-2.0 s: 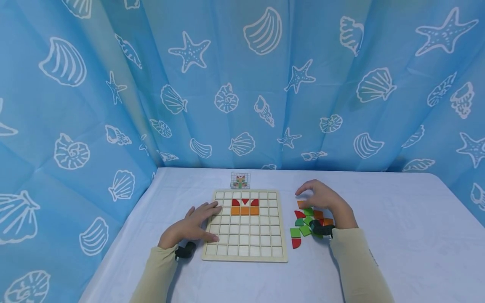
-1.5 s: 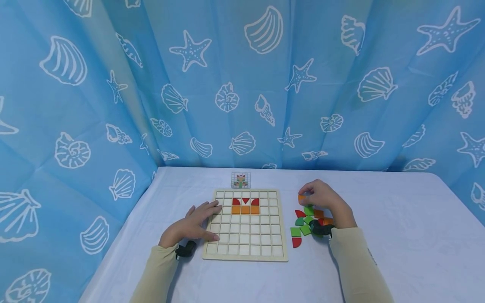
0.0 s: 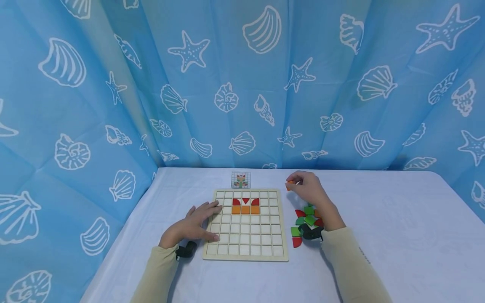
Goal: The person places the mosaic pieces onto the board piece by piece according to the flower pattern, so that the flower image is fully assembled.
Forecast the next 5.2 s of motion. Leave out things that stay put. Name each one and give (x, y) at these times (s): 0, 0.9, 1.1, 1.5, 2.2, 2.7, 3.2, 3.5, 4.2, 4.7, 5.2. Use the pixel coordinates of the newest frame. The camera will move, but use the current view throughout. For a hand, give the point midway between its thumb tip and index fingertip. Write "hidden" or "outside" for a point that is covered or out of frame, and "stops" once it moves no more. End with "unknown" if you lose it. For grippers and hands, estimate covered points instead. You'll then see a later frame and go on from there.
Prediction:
orange square tile: (289, 185) (259, 198) (253, 205) (247, 212) (246, 216) stops
right hand: (288, 182) (262, 195) (257, 199) (253, 206) (251, 211) (250, 212) (249, 214) (249, 216) (261, 202) (299, 187) (309, 196)

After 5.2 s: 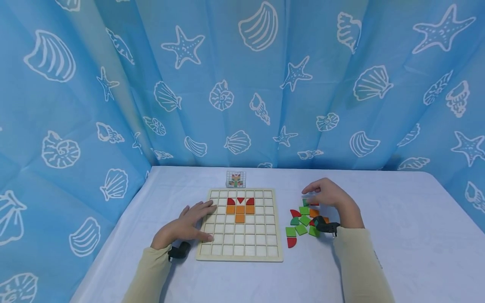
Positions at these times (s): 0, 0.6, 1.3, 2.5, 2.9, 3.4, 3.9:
teal green quarter-circle tile: (305, 202) (305, 199) (303, 198) (290, 189) (281, 186) (261, 192) (241, 202)
right hand: (305, 196) (303, 198) (302, 197) (293, 187) (284, 185) (263, 190) (245, 200)

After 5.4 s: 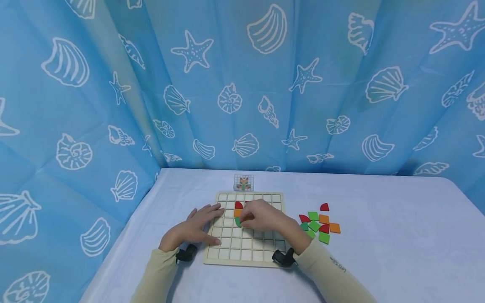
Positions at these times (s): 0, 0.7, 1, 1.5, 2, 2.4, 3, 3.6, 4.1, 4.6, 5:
right hand: (244, 222) (240, 227) (241, 219) (239, 220) (239, 222) (240, 219) (270, 203) (313, 199) (309, 215) (303, 226) (303, 225)

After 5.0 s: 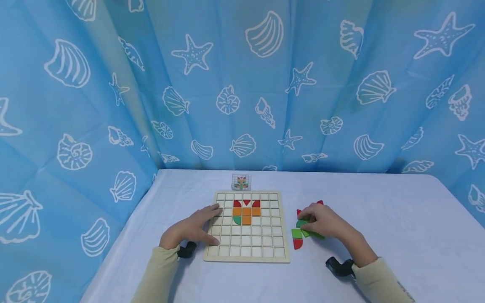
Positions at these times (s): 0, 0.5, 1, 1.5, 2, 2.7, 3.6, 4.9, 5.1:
teal green quarter-circle tile: (301, 224) (305, 223) (306, 215) (299, 203) (287, 194) (285, 200) (287, 212) (271, 214) (265, 215)
right hand: (300, 222) (301, 224) (303, 212) (297, 196) (287, 189) (279, 198) (275, 216) (272, 208) (268, 209)

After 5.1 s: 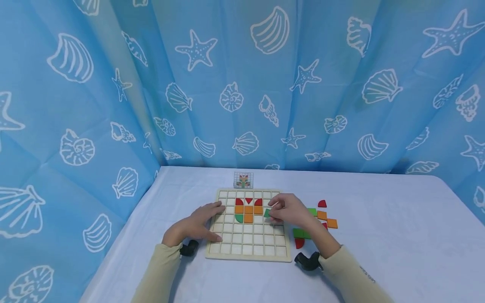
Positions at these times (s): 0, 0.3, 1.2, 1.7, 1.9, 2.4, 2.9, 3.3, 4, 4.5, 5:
teal green quarter-circle tile: (268, 214) (262, 218) stops
right hand: (270, 208) (266, 213) (261, 218) (259, 217) (260, 217) (260, 217) (275, 207) (292, 202) (311, 200) (313, 209) (310, 210)

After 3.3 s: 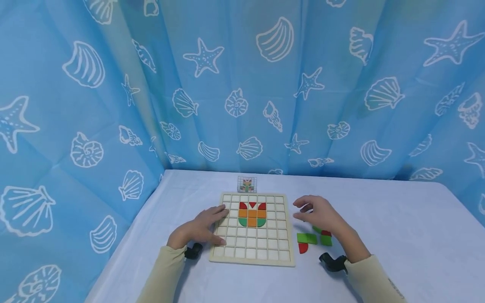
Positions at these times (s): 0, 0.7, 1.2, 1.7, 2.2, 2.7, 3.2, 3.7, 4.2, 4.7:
light green square tile: (316, 216) (316, 216) (316, 216) (315, 215) (314, 214) (296, 199) (275, 204) (263, 214) (257, 228) (254, 230)
right hand: (295, 206) (314, 204) (316, 214) (313, 214) (313, 212) (296, 196) (276, 201) (264, 211) (260, 223) (257, 226)

